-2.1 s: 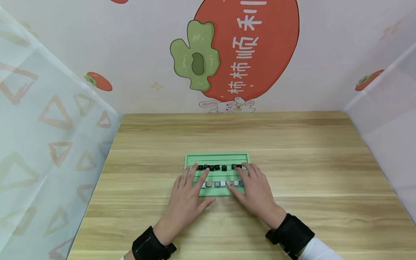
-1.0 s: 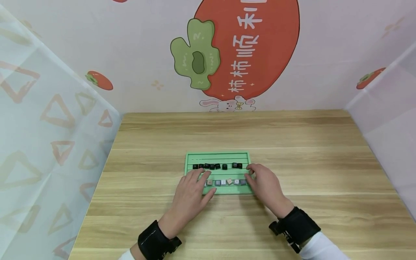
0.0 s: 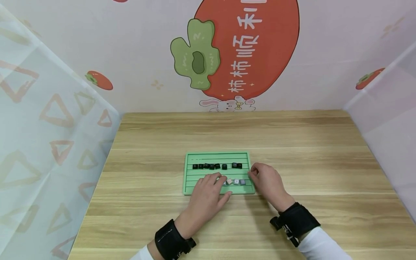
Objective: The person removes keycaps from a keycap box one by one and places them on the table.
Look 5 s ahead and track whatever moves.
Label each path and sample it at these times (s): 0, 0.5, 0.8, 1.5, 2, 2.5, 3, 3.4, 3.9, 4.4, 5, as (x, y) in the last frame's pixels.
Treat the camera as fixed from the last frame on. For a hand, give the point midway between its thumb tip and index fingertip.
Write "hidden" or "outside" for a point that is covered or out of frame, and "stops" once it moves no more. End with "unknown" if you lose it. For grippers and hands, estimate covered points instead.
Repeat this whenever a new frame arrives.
left hand: (226, 186) (229, 188) (231, 189) (232, 189) (231, 186) (233, 185) (236, 183) (240, 182) stops

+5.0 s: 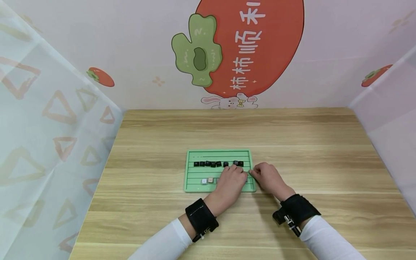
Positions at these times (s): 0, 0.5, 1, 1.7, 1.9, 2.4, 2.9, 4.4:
left hand: (241, 180) (240, 185) (242, 189) (244, 196) (244, 197) (243, 200) (245, 201) (245, 194)

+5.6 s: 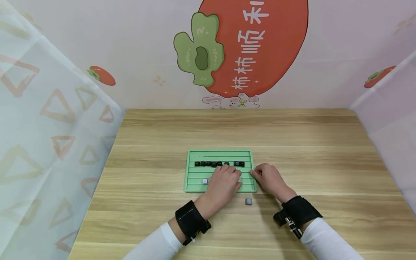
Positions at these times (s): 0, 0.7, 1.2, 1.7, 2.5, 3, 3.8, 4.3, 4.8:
left hand: (238, 181) (237, 180) (236, 181) (235, 181) (237, 179) (238, 183) (238, 187) (238, 189) (237, 191)

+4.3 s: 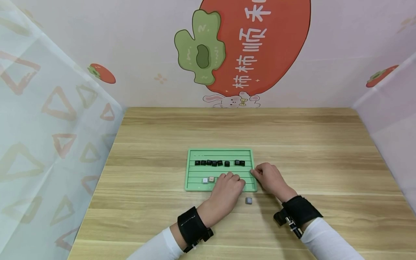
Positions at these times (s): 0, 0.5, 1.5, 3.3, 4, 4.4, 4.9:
left hand: (238, 188) (238, 190) (239, 196) (241, 199) (240, 192) (240, 190) (238, 186)

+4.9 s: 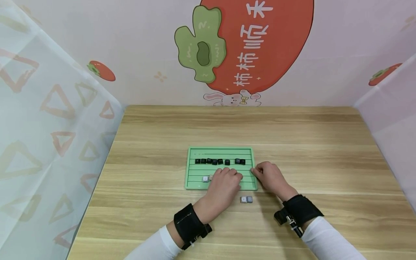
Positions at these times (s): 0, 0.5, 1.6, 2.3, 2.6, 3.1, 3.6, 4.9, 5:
left hand: (238, 185) (237, 181) (232, 178) (230, 179) (229, 179) (229, 179) (229, 178) (235, 185) (235, 185)

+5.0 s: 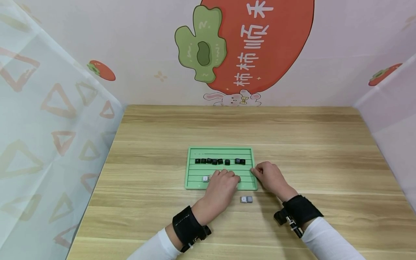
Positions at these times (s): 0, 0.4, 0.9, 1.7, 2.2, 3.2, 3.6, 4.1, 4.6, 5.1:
left hand: (235, 185) (234, 189) (234, 193) (236, 197) (237, 200) (236, 202) (237, 202) (238, 202) (240, 199) (238, 195)

